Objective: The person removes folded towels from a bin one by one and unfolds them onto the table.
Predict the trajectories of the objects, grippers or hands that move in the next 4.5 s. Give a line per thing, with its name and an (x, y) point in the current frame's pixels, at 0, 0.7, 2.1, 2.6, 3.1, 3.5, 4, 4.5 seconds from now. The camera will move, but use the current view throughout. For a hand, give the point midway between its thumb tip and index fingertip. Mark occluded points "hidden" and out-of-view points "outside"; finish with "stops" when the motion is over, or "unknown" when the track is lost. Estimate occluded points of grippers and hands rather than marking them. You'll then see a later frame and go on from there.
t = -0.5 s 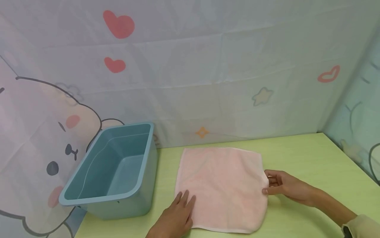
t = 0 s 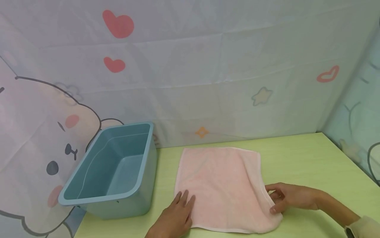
left hand: (191, 201) (191, 200) (205, 168) (205, 164) unknown

